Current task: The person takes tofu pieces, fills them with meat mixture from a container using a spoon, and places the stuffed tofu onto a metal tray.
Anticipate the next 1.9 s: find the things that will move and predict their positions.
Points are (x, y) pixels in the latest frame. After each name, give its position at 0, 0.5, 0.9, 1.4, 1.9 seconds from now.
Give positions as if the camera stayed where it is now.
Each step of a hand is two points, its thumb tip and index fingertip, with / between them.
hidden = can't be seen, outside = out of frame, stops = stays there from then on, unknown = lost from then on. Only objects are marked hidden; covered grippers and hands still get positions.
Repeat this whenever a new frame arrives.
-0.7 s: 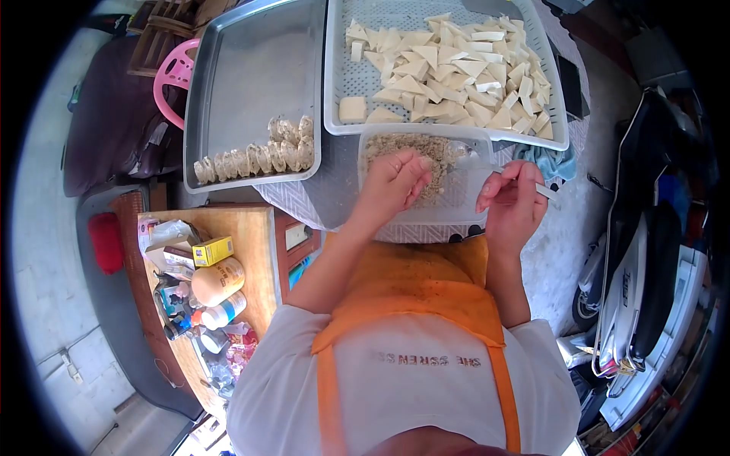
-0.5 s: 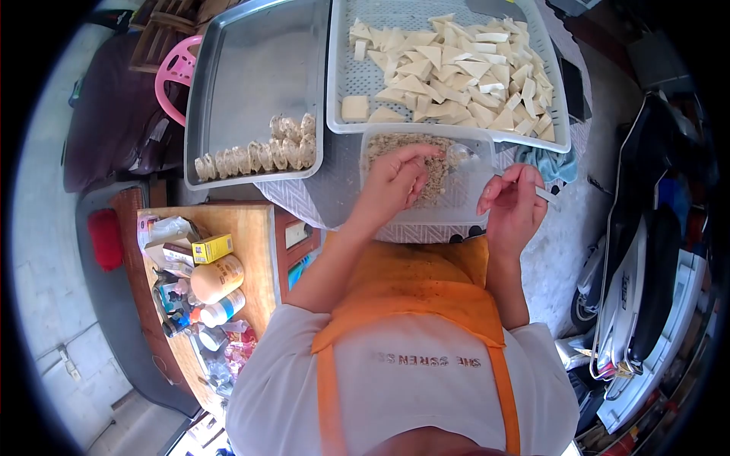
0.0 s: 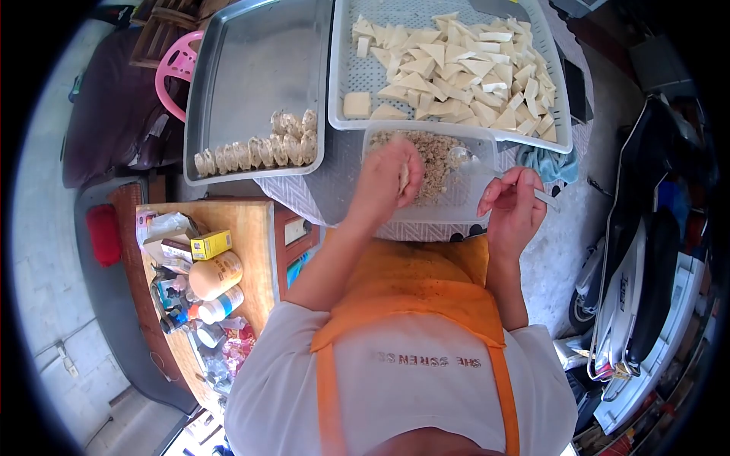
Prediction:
metal spoon: (498, 173) (475, 181) (492, 170) (469, 174) (464, 175)
stuffed tofu piece: (405, 176) (404, 173) (412, 154) (403, 165) (254, 97)
left hand: (396, 133)/(415, 175) (396, 140)/(416, 166) (425, 159)/(433, 143) (403, 144)/(404, 174) (264, 89)/(264, 82)
right hand: (531, 174)/(507, 184) (493, 170)/(474, 183) (520, 165)/(498, 173) (480, 166)/(465, 180) (471, 169)/(461, 182)

